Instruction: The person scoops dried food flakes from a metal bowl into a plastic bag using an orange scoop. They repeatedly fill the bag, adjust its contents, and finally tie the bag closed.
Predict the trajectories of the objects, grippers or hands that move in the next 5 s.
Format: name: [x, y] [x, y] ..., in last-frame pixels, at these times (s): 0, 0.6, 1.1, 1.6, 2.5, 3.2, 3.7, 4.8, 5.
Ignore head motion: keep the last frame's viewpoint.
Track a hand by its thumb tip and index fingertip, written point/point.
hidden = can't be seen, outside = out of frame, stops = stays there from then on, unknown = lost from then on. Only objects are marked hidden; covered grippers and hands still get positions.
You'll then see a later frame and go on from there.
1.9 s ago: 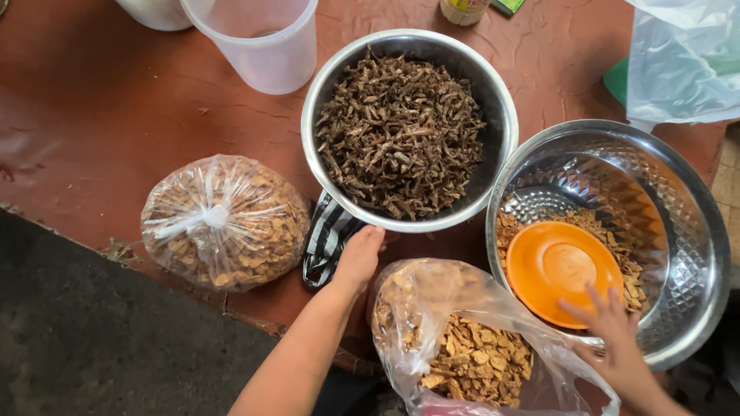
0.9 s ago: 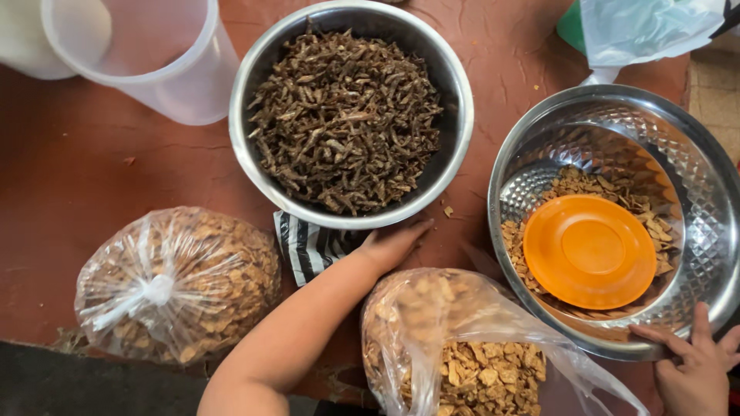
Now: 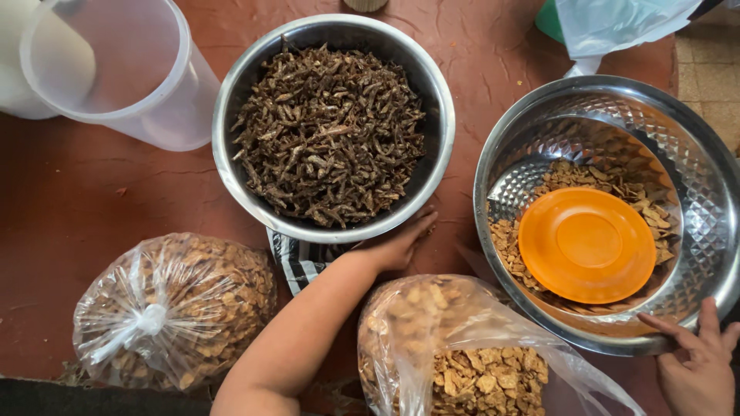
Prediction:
orange plastic plate scoop: [586, 245] [586, 245] [586, 245] [590, 243] [544, 212] [590, 162] [553, 163] [581, 156] [571, 156]
clear plastic bag of flakes: [465, 352] [465, 352] [465, 352] [465, 352] [449, 356] [450, 362] stops
left hand: [418, 239]/[439, 216] [427, 226]/[423, 221] [392, 254]/[393, 245] [330, 295]/[330, 282] [467, 386]/[464, 366] [456, 412]/[457, 385] outside/[446, 391] outside/[436, 394] outside/[436, 394]
right hand: [658, 345]/[649, 316] [664, 374]/[663, 347] [667, 376]/[674, 349] [626, 253]/[631, 224] [564, 186]/[554, 164] [635, 144]/[618, 131] [594, 142]/[586, 133] [602, 159]/[600, 156] [600, 157]/[606, 156]

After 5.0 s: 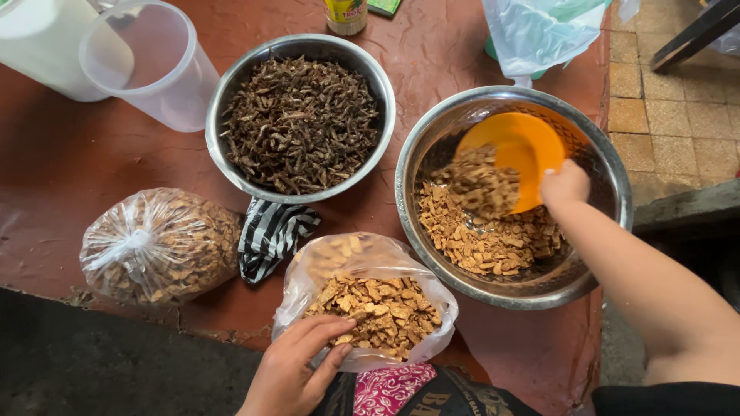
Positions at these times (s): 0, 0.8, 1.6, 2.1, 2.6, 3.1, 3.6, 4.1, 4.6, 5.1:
orange plastic plate scoop: [511, 162] [473, 214] [489, 193] [472, 152] [414, 190] [428, 215] [415, 238] [415, 232] [415, 242] [515, 140]
clear plastic bag of flakes: [367, 303] [369, 303] [367, 307] [376, 301] [382, 299] [386, 299] [388, 302] [384, 307] [384, 301] [380, 293]
left hand: [344, 349]/[347, 325] [336, 357]/[337, 334] [314, 337]/[298, 327] [328, 292]/[289, 269] [314, 259]/[312, 234] [335, 262]/[330, 211] [333, 266]/[323, 209] [326, 267]/[323, 214] [319, 271]/[326, 219] [318, 283]/[318, 230]
right hand: [548, 169]/[555, 168] [505, 216]/[505, 215] [525, 202]/[524, 201] [527, 169]/[515, 167] [458, 200]/[447, 190] [469, 208]/[460, 203] [449, 233]/[438, 224] [448, 241]/[440, 218] [458, 292]/[436, 250] [582, 172]/[574, 156]

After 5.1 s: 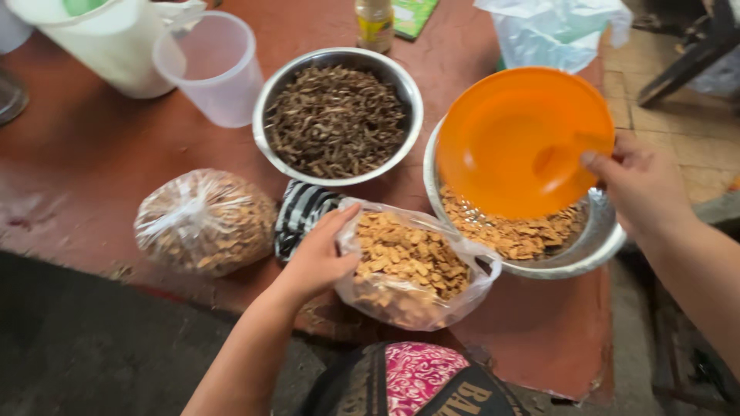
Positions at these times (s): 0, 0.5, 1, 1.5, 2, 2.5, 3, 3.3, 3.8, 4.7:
orange plastic plate scoop: [525, 143] [527, 153] [517, 154] [485, 206] [506, 161] [493, 219] [505, 194] [509, 173] [483, 226] [521, 181]
left hand: [355, 254]/[357, 206] [340, 279]/[336, 234] [330, 289]/[321, 252] [320, 290]/[311, 254] [311, 293]/[301, 256] [312, 289]/[301, 253] [303, 292]/[289, 257] [306, 291]/[293, 257] [303, 294]/[288, 259] [324, 285]/[309, 246]
right hand: [589, 159]/[581, 147] [568, 155]/[557, 140] [553, 169]/[543, 148] [526, 195]/[506, 190] [544, 148]/[540, 138] [525, 207]/[523, 206] [537, 185]/[536, 185] [546, 173]/[546, 171] [515, 219]/[516, 218] [559, 183]/[556, 180]

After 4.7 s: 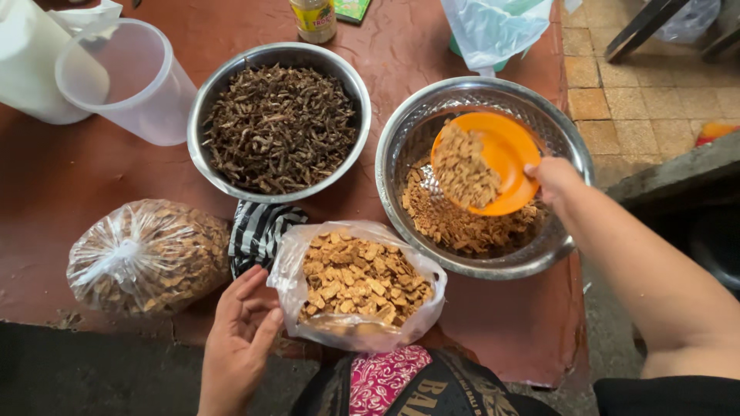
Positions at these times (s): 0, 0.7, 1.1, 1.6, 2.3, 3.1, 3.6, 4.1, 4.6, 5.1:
orange plastic plate scoop: [487, 163] [452, 148] [396, 191] [403, 213] [391, 233] [404, 225] [397, 233] [507, 159] [458, 173] [462, 176]
clear plastic bag of flakes: [358, 284] [358, 284] [374, 290] [372, 297] [376, 301] [371, 287] [371, 280] [363, 285] [355, 282] [352, 283]
left hand: [277, 314]/[258, 273] [327, 292]/[297, 276] [306, 280]/[301, 239] [308, 275]/[295, 217] [315, 270]/[302, 209] [316, 271]/[302, 213] [318, 271]/[301, 213] [304, 289]/[292, 236] [301, 290]/[271, 242] [295, 281]/[265, 251]
right hand: [524, 161]/[522, 158] [504, 140]/[495, 141] [444, 174]/[434, 174] [442, 185]/[431, 181] [426, 204]/[418, 193] [446, 215]/[439, 189] [448, 238]/[432, 205] [540, 162]/[546, 152] [498, 168]/[511, 154] [405, 337]/[416, 285]

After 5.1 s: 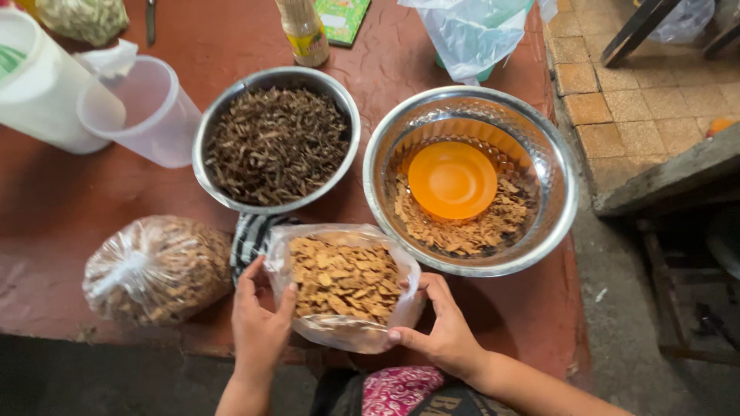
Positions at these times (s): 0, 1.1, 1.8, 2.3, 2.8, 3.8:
clear plastic bag of flakes: [343, 285] [358, 294] [340, 285] [345, 285] [348, 283] [339, 283]
left hand: [291, 287]/[262, 259] [308, 239]/[310, 240] [275, 248]/[276, 249] [335, 327]/[344, 294] [350, 253]/[358, 230] [343, 268]/[344, 256]
right hand: [395, 336]/[406, 286] [455, 292]/[438, 307] [431, 308]/[415, 317] [423, 320]/[418, 314] [418, 317]/[413, 313] [375, 312]/[386, 281]

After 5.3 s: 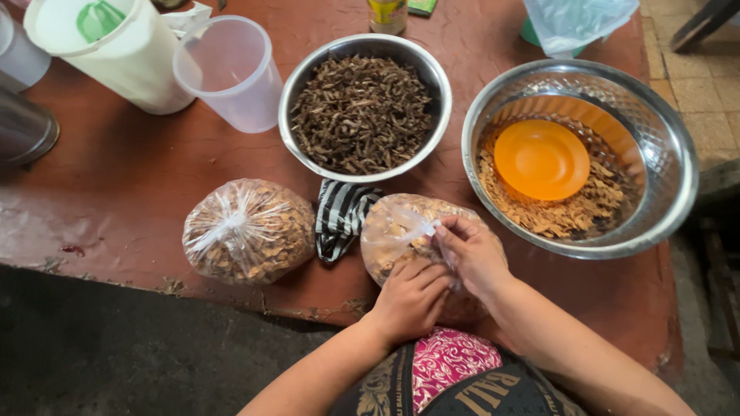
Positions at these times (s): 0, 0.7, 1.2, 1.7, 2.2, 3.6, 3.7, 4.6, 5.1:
left hand: [444, 293]/[447, 276] [428, 228]/[430, 216] [452, 252]/[439, 223] [439, 223]/[435, 225] [428, 241]/[439, 212] [407, 258]/[409, 254] [406, 266]/[407, 258] [425, 246]/[430, 248] [414, 257]/[413, 255]
right hand: [438, 226]/[436, 226] [445, 250]/[446, 243] [450, 235]/[450, 230] [448, 251]/[449, 240] [455, 241]/[448, 239] [455, 243]/[448, 234] [462, 246]/[457, 240] [452, 237]/[449, 230] [451, 248]/[455, 239]

